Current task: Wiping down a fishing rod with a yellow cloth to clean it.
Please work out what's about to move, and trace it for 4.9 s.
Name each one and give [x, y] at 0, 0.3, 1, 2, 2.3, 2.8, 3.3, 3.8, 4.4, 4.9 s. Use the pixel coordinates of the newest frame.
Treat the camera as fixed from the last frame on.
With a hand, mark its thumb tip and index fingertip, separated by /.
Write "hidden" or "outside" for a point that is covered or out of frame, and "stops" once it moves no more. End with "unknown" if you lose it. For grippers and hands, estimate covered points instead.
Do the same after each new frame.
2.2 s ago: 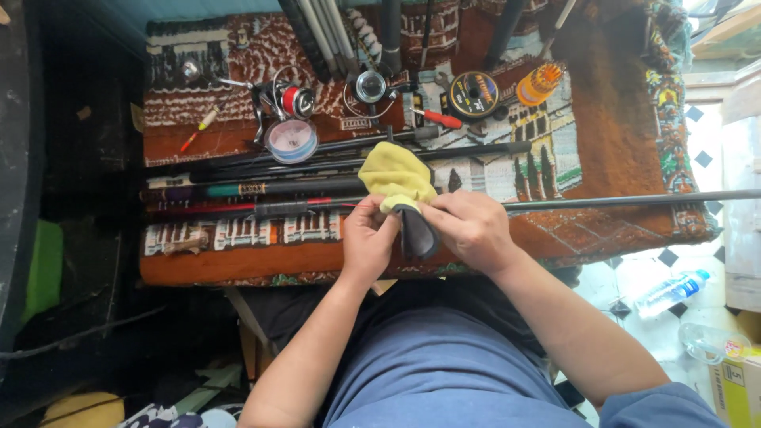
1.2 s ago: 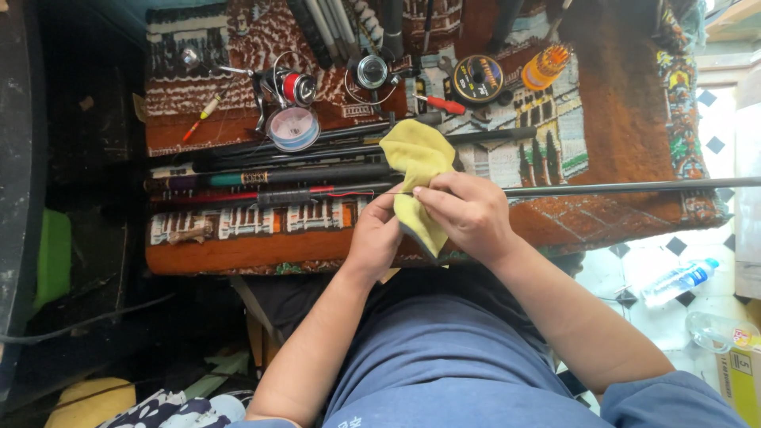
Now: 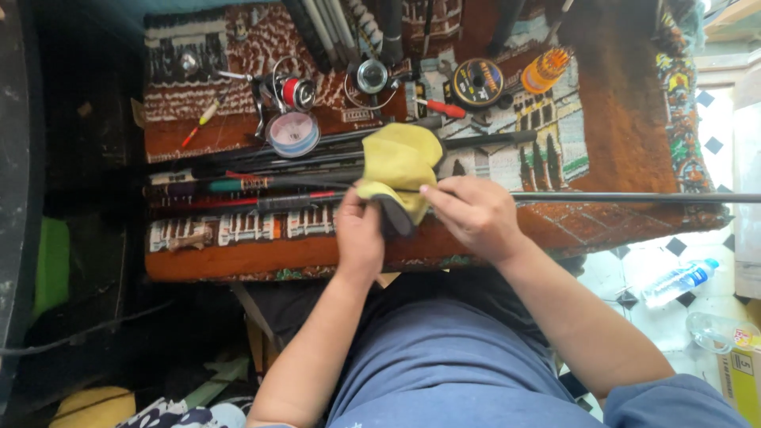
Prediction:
yellow cloth with grey backing: [398, 174] [371, 173] [401, 178] [396, 179] [410, 178] [410, 179] [399, 178] [398, 175] [405, 181] [393, 176]
left hand: [380, 191]/[380, 179] [341, 183]/[339, 176] [390, 205]/[384, 192] [369, 197]/[368, 190] [396, 199]/[393, 191] [394, 196]/[393, 193] [370, 195]/[368, 188] [369, 192]/[367, 185] [382, 202]/[378, 196] [358, 195]/[357, 187]
right hand: [432, 201]/[423, 190] [445, 192]/[439, 186] [427, 205]/[419, 199] [434, 205]/[420, 197] [434, 209]/[417, 199] [434, 206]/[418, 201] [444, 202]/[425, 193] [440, 201]/[425, 194] [442, 204]/[423, 200] [450, 199]/[431, 193]

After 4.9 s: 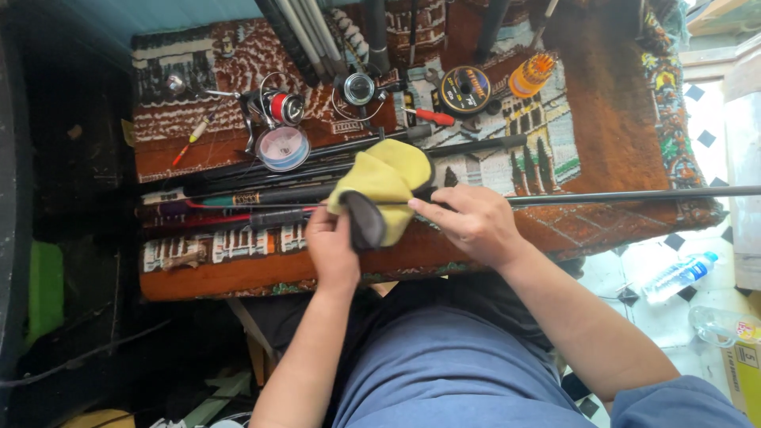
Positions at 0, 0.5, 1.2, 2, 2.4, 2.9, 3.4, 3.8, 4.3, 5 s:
yellow cloth with grey backing: [380, 188] [386, 189] [385, 191] [394, 191] [396, 193] [406, 196] [406, 199] [390, 195] [396, 194] [386, 191]
left hand: [348, 208]/[346, 200] [357, 207]/[356, 201] [356, 209]/[353, 203] [372, 212]/[368, 206] [377, 215]/[373, 207] [396, 222]/[392, 208] [400, 226]/[396, 210] [370, 211]/[367, 202] [389, 227]/[382, 205] [373, 214]/[369, 207]
right hand: [435, 209]/[417, 204] [427, 212]/[413, 207] [431, 211]/[418, 204] [429, 213]/[413, 206] [430, 217]/[417, 209] [422, 225]/[416, 223] [421, 226]/[410, 221] [422, 219]/[410, 210] [424, 214]/[408, 205] [411, 220]/[402, 214]

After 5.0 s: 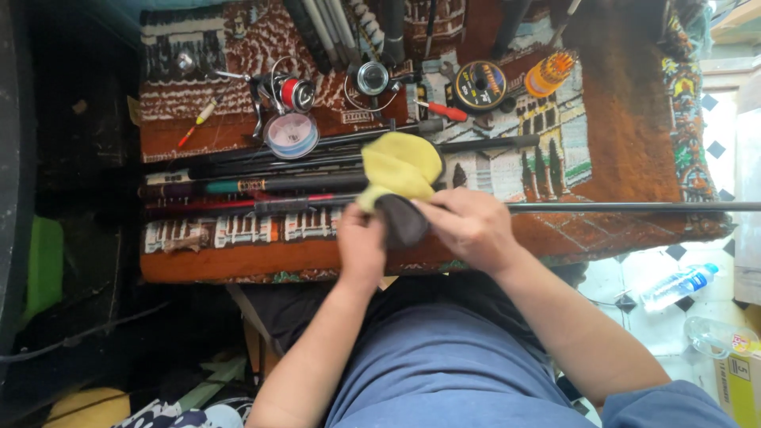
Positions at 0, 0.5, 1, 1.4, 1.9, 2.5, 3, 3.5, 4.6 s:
right hand: [426, 214]/[417, 207] [424, 214]/[417, 211] [427, 216]/[420, 211] [424, 215]/[417, 210] [428, 210]/[419, 207] [442, 208]/[429, 205] stops

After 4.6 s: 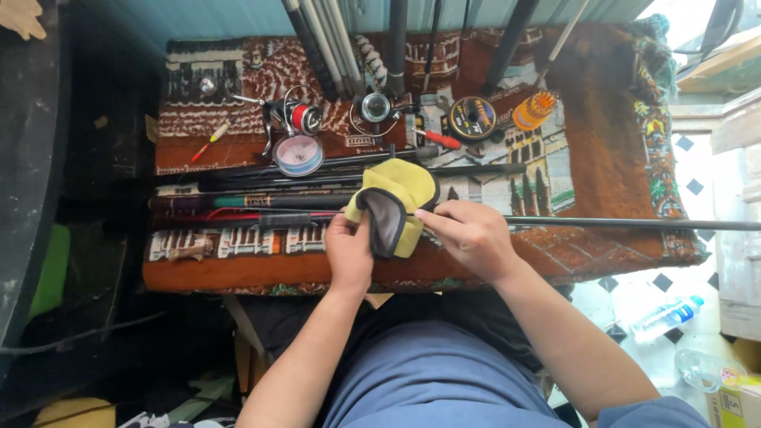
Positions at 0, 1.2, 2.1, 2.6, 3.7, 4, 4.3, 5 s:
yellow cloth with grey backing: [394, 201] [393, 201] [408, 205] [409, 206] [417, 208] [381, 209] [401, 213] [361, 202]
left hand: [371, 212]/[366, 211] [372, 210]/[370, 208] [397, 224]/[394, 218] [397, 222]/[395, 213] [396, 221]/[399, 217] [351, 211]/[350, 202] [383, 227]/[381, 221] [337, 205]/[335, 196]
right hand: [431, 222]/[421, 216] [435, 220]/[423, 213] [423, 226]/[422, 228] [424, 226]/[419, 224] [415, 229]/[412, 223] [431, 221]/[418, 218] [419, 233]/[410, 230] [444, 218]/[427, 211]

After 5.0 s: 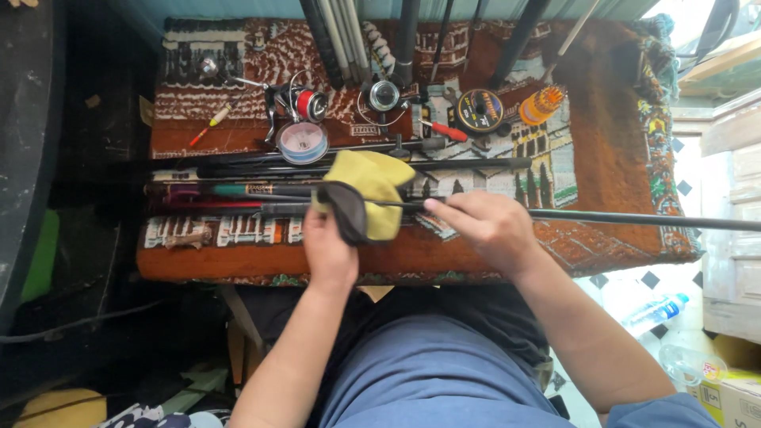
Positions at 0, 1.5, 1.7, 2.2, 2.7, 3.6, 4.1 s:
yellow cloth with grey backing: [364, 194] [403, 206] [411, 207] [404, 211] [410, 215] [404, 214] [407, 220]
black telescopic fishing rod: [547, 214] [541, 229] [543, 230] [547, 232] [547, 234] [554, 240] [553, 241]
left hand: [340, 195]/[338, 187] [396, 220]/[394, 208] [393, 224]/[394, 218] [384, 223]/[383, 220] [400, 229]/[397, 217] [389, 223]/[387, 218] [396, 223]/[394, 222]
right hand: [450, 213]/[433, 205] [428, 234]/[422, 229] [434, 231]/[429, 231] [438, 231]/[427, 227] [436, 235]/[431, 233] [442, 234]/[434, 235] [433, 237]/[428, 238]

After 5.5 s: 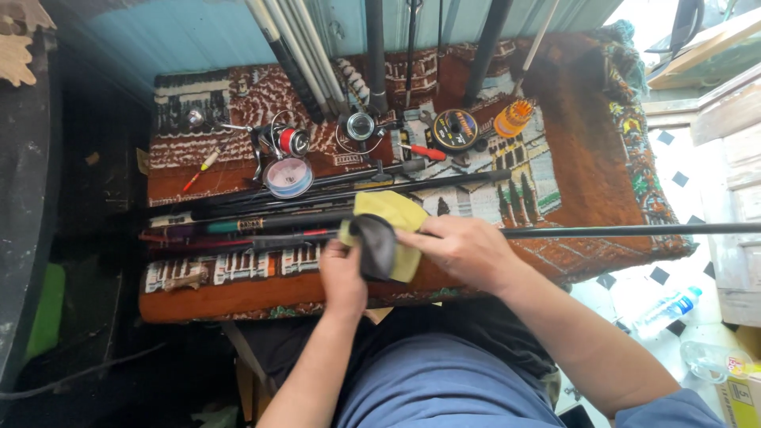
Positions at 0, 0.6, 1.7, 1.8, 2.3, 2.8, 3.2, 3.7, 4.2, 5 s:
yellow cloth with grey backing: [384, 233] [383, 231] [381, 229] [397, 236] [397, 236] [398, 228] [404, 229] [391, 227] [389, 228] [353, 223]
left hand: [362, 236]/[361, 231] [363, 234]/[362, 228] [377, 237]/[372, 231] [373, 234]/[367, 227] [383, 236]/[379, 229] [385, 237]/[382, 228] [401, 241]/[397, 224] [381, 230]/[380, 226] [372, 234]/[372, 227] [329, 229]/[327, 222]
right hand: [421, 243]/[405, 236] [420, 240]/[406, 234] [425, 244]/[420, 240] [415, 247]/[407, 243] [424, 247]/[421, 246] [424, 238]/[409, 230] [420, 234]/[409, 217] [407, 240]/[393, 230] [413, 246]/[401, 240] [434, 237]/[415, 228]

